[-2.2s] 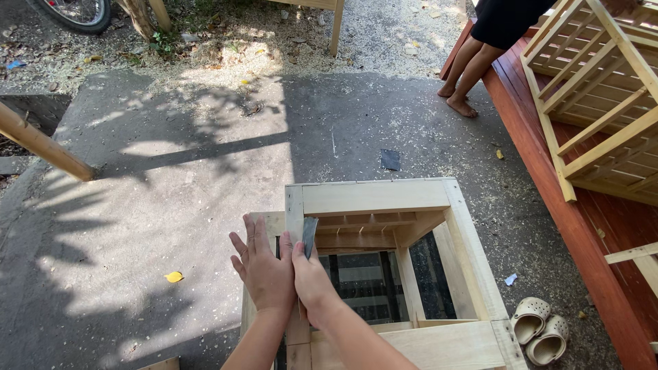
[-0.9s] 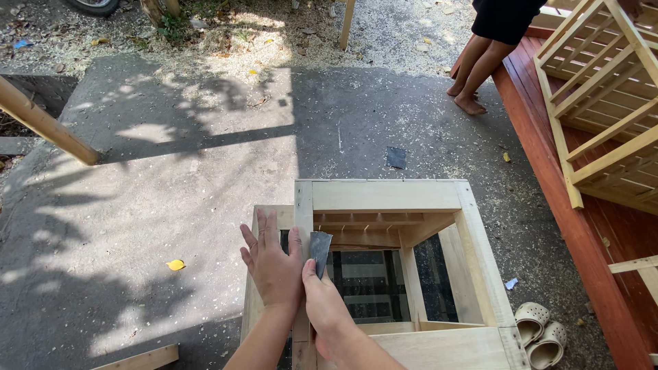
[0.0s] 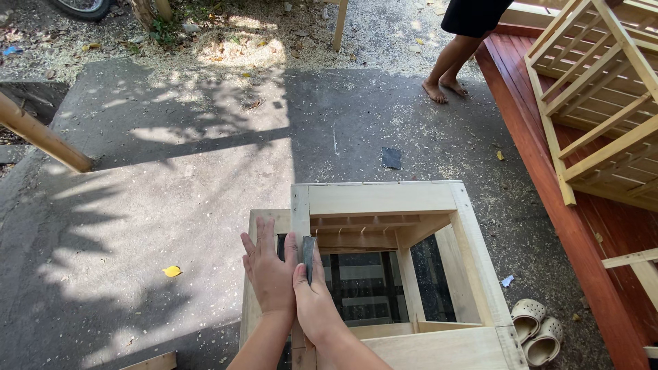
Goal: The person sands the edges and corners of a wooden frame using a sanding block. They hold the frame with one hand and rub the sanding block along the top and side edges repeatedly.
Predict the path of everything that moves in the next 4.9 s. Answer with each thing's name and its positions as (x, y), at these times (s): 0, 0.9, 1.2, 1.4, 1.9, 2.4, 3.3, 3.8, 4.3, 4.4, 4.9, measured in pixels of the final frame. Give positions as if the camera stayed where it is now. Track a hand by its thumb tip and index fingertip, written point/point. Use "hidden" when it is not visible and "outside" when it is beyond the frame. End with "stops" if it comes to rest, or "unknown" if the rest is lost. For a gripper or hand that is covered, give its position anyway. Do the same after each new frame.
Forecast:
sandpaper sheet, dark grey with tan back: (307, 257) (308, 258) (312, 256) (317, 236) (310, 248) (329, 269) (433, 245) (442, 245) (414, 213) (341, 224) (290, 249)
left hand: (294, 237)/(268, 220) (294, 235)/(266, 219) (292, 236)/(266, 219) (291, 235)/(264, 219) (291, 235)/(263, 220) (289, 228)/(266, 211) (279, 227)/(251, 218) (265, 229)/(253, 233) (267, 224)/(261, 214) (269, 226)/(264, 214) (279, 230)/(278, 215)
right hand: (298, 248)/(306, 227) (300, 250)/(307, 228) (303, 250)/(300, 241) (309, 250)/(293, 257) (304, 244)/(298, 243) (336, 244)/(310, 258) (422, 264)/(422, 234) (428, 273)/(428, 239) (395, 249)/(402, 213) (336, 252)/(345, 215) (277, 243)/(294, 218)

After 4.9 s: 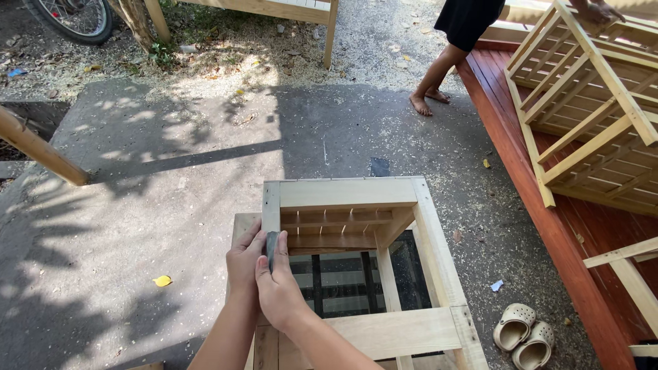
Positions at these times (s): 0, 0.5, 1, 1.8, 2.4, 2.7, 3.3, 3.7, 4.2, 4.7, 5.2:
sandpaper sheet, dark grey with tan back: (271, 249) (273, 225) (422, 242) (422, 239) (416, 265) (428, 256) (421, 209) (423, 209) (430, 244) (437, 263) (437, 262)
left hand: (263, 233)/(263, 219) (260, 233)/(247, 219) (272, 249)/(252, 214) (262, 252)/(237, 215) (261, 255)/(236, 216) (260, 255)/(237, 216) (265, 255)/(240, 215) (266, 254)/(242, 214) stops
right hand: (257, 242)/(276, 220) (264, 232)/(284, 215) (418, 267)/(414, 239) (412, 261)/(401, 240) (418, 289)/(430, 237) (422, 264)/(422, 240) (415, 243)/(413, 226) (412, 244)/(410, 229) (424, 280)/(420, 265) (426, 292)/(421, 280) (427, 295)/(420, 276)

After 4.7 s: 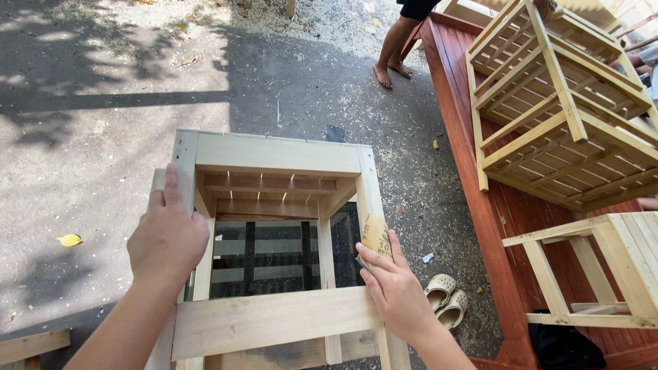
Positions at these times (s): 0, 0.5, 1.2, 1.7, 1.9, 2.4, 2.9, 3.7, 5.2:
sandpaper sheet, dark grey with tan back: (375, 237) (376, 237) (373, 197) (403, 201) (396, 247) (385, 210) (392, 189) (388, 216) (396, 184)
left hand: (193, 219)/(165, 169) (193, 217)/(165, 166) (191, 217)/(163, 165) (191, 217)/(164, 166) (193, 215)/(164, 165) (189, 217)/(159, 165) (186, 216)/(156, 163) (182, 212)/(147, 158) (177, 212)/(140, 159)
right hand: (362, 266)/(359, 253) (362, 268)/(358, 249) (357, 230)/(356, 211) (400, 217)/(391, 196) (398, 294)/(378, 263) (397, 237)/(348, 226) (381, 239)/(351, 225) (381, 278)/(354, 260) (385, 217)/(352, 200)

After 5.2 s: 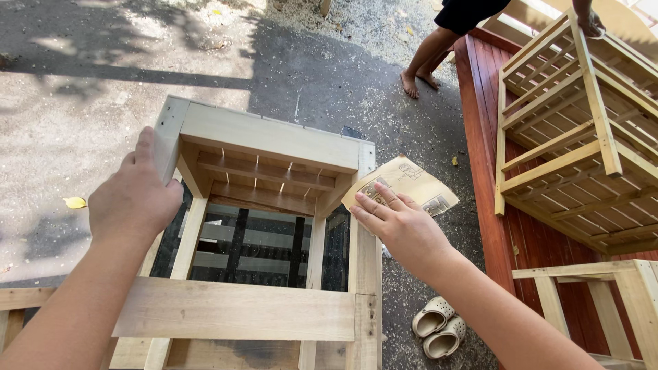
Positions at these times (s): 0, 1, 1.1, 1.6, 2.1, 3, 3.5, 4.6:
sandpaper sheet, dark grey with tan back: (401, 191) (393, 183) (393, 191) (333, 210) (275, 230) (324, 218) (320, 237) (320, 230)
left hand: (169, 186)/(141, 127) (170, 185)/(141, 129) (169, 186)/(141, 131) (285, 181)/(286, 142) (271, 195)/(273, 200) (321, 200)/(341, 207) (318, 224)/(338, 231) (321, 240)/(337, 248)
right hand: (385, 224)/(352, 201) (374, 218)/(348, 193) (368, 220)/(344, 195) (369, 218)/(341, 167) (367, 185)/(379, 167) (346, 205)/(353, 184) (349, 205)/(356, 192) (352, 203)/(357, 193)

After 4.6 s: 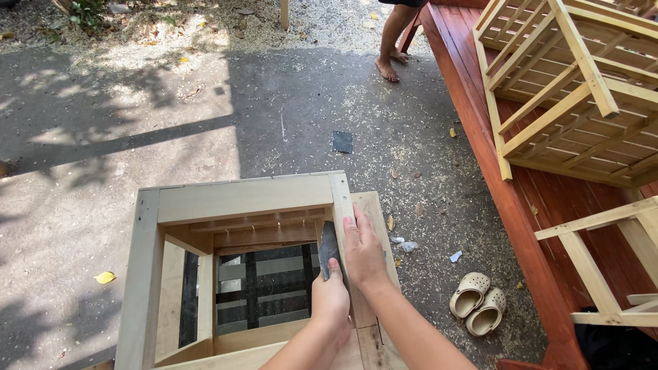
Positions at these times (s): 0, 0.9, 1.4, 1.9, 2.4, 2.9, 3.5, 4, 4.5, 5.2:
sandpaper sheet, dark grey with tan back: (329, 250) (325, 267) (331, 229) (334, 249) (335, 252) (333, 240) (325, 265) (381, 164) (340, 180) (337, 178)
left hand: (331, 260)/(350, 262) (316, 253)/(329, 246) (335, 233)/(347, 225) (338, 244)/(348, 232) (338, 254)/(354, 246) (337, 258)/(351, 253) (323, 253)/(334, 249) (267, 176)/(271, 162) (184, 234)/(156, 202) (190, 224)/(166, 192)
right hand: (350, 219)/(354, 205) (349, 220)/(354, 205) (348, 220)/(354, 205) (346, 218)/(355, 204) (347, 218)/(355, 203) (357, 215)/(357, 205) (345, 208)/(349, 190) (389, 165)/(388, 152) (329, 202)/(341, 169) (328, 194)/(343, 162)

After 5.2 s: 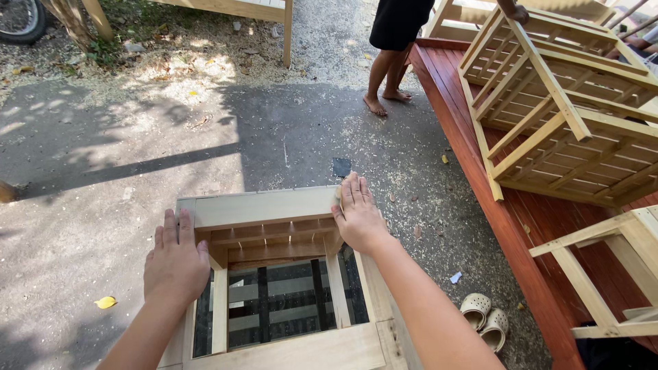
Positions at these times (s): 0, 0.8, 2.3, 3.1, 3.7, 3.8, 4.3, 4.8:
sandpaper sheet, dark grey with tan back: (342, 197) (359, 236) (354, 234) (364, 209) (373, 224) (375, 261) (360, 254) (345, 179)
left hand: (203, 241)/(181, 211) (216, 232)/(189, 204) (241, 233)/(211, 195) (244, 231)/(211, 191) (241, 229)/(207, 189) stops
right hand: (334, 212)/(348, 182) (354, 268)/(362, 232) (349, 255)/(359, 219) (335, 214)/(348, 184) (336, 233)/(348, 201) (350, 285)/(358, 244) (349, 273)/(357, 234) (333, 190)/(348, 167)

